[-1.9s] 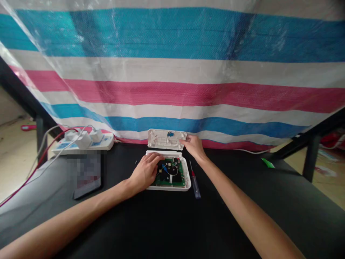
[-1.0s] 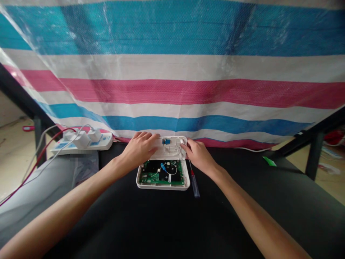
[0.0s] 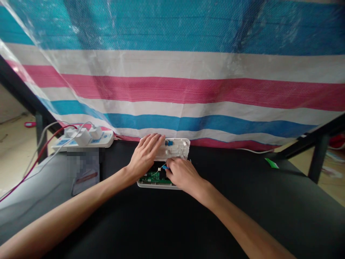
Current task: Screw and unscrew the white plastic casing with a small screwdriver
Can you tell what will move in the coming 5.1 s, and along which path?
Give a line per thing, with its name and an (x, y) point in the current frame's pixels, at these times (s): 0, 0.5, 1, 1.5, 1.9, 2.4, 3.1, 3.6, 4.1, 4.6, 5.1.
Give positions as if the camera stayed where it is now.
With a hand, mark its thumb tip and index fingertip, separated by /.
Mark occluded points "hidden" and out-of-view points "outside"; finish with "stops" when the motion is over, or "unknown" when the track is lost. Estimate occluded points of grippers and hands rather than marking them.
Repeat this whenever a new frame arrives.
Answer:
blue fiber connector with white lead: (164, 168) (172, 153) (177, 146) (175, 145) (176, 143) (174, 143) (174, 143) (174, 143) (174, 143) (173, 144) hidden
left hand: (153, 149)/(166, 137) (152, 149)/(166, 137) (152, 149)/(165, 137) (151, 150)/(165, 137) (151, 150)/(165, 137) (152, 149)/(165, 136) (151, 149)/(165, 137) (152, 151)/(166, 137) (152, 151)/(166, 138) (152, 150)/(167, 138) (158, 157)/(163, 155)
right hand: (167, 168)/(167, 168) (175, 154)/(173, 154) (180, 150)/(181, 152) (178, 148)/(179, 154) (180, 144)/(181, 149) (181, 144)/(177, 142) (178, 144)/(179, 144) (178, 144)/(177, 144) (178, 145)/(177, 144) (177, 144)/(176, 145) (178, 146)/(176, 148)

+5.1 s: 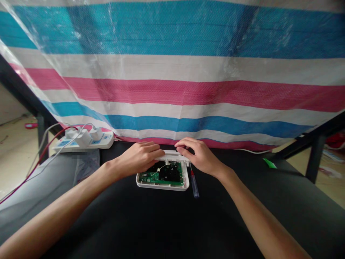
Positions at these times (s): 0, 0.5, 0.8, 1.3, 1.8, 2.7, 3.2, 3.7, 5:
white plastic casing cover: (167, 155) (169, 161) (165, 165) (163, 172) (163, 172) (163, 166) (164, 166) (164, 165) (166, 167)
white casing base with circuit board: (163, 176) (163, 176) (163, 176) (163, 176) (162, 190) (163, 181) stops
left hand: (158, 158)/(163, 156) (162, 169)/(163, 169) (154, 182)/(166, 153) (148, 188)/(162, 156) (147, 188)/(161, 157) (148, 176)/(157, 155) (144, 169)/(156, 154) (144, 170)/(155, 157) (168, 179)/(172, 159)
right hand: (177, 148)/(175, 149) (176, 182)/(169, 146) (176, 185)/(170, 149) (174, 191)/(166, 156) (172, 191)/(166, 155) (173, 183)/(168, 153) (174, 175)/(167, 154) (176, 172)/(167, 156) (190, 169)/(197, 177)

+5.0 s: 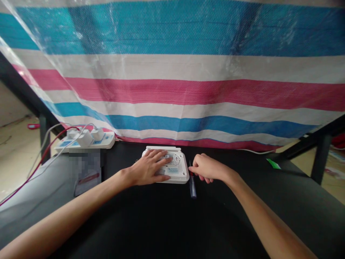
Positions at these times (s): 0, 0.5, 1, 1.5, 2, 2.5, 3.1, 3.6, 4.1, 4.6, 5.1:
screwdriver shaft with red collar: (190, 169) (191, 174) (191, 164) (195, 157) (179, 155) (178, 153) (174, 154) (171, 159) stops
translucent purple screwdriver handle: (193, 188) (193, 188) (193, 188) (193, 188) (193, 188) (193, 188) (193, 188) (193, 188) (193, 195) (191, 162) (191, 159)
left hand: (169, 180)/(173, 159) (171, 178)/(173, 159) (170, 177)/(172, 159) (170, 178)/(172, 159) (174, 169)/(171, 170) (172, 162)/(170, 167) (165, 154)/(163, 159) (167, 160)/(168, 161) (164, 158)/(163, 167) (166, 160)/(167, 162) (164, 160)/(166, 162)
right hand: (191, 169)/(199, 177) (186, 176)/(193, 178) (187, 166)/(192, 170) (192, 157)/(196, 160) (178, 155)/(177, 159) (178, 153)/(179, 159) (182, 156)/(183, 160) (181, 158)/(183, 166) (190, 194)/(199, 194) (189, 166)/(194, 173) (187, 162)/(180, 162)

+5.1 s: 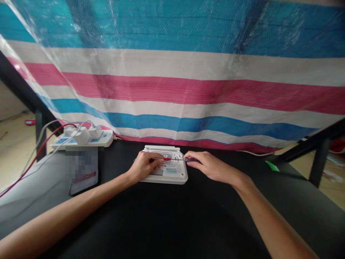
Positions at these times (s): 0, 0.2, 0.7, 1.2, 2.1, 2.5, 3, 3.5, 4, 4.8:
translucent purple screwdriver handle: (191, 160) (190, 159) (190, 160) (184, 163) (180, 164) (181, 163) (182, 162) (179, 162) stops
right hand: (186, 163)/(179, 162) (185, 161)/(179, 162) (185, 163)/(179, 163) (179, 165)/(174, 162) (175, 167)/(171, 163) (174, 166)/(173, 164) (177, 163)/(175, 164) (174, 164)/(172, 163) stops

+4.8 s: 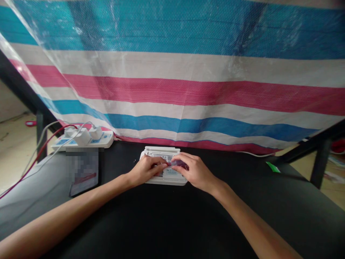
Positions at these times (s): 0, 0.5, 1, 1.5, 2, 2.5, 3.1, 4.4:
screwdriver shaft with red collar: (169, 164) (168, 161) (169, 162) (175, 158) (183, 156) (198, 161) (180, 163) (178, 165)
translucent purple screwdriver handle: (178, 163) (184, 161) (185, 164) (194, 158) (207, 150) (204, 153) (203, 156) (200, 159)
left hand: (168, 165)/(167, 170) (164, 160)/(163, 167) (167, 162)/(165, 165) (164, 158)/(158, 171) (167, 161)/(163, 170) (166, 163)/(163, 171) (169, 169)/(171, 163) (169, 171)/(167, 172)
right hand: (172, 167)/(171, 164) (174, 162)/(173, 160) (176, 167)/(167, 163) (182, 159)/(176, 159) (191, 149)/(186, 157) (197, 155)/(199, 163) (185, 154)/(181, 163) (183, 156)/(179, 164)

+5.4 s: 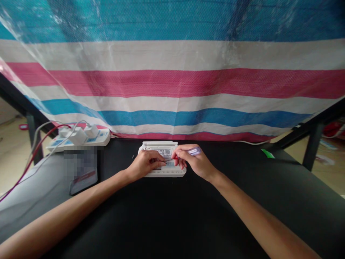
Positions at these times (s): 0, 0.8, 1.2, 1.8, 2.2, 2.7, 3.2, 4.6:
screwdriver shaft with red collar: (171, 159) (171, 160) (170, 159) (184, 148) (183, 146) (180, 142) (177, 145) (180, 145)
translucent purple screwdriver handle: (191, 152) (189, 156) (189, 154) (198, 143) (196, 142) (186, 131) (180, 133) (182, 137)
left hand: (166, 163)/(165, 163) (166, 164)/(166, 165) (168, 164)/(166, 164) (165, 160)/(165, 162) (166, 160)/(165, 162) (166, 161)/(165, 162) (164, 158)/(166, 156) (168, 168)/(177, 162)
right hand: (176, 151)/(173, 159) (173, 155)/(171, 164) (173, 154)/(171, 162) (186, 142)/(185, 152) (185, 141)/(184, 149) (178, 135)/(180, 142) (173, 140)/(174, 142) (178, 134)/(180, 139)

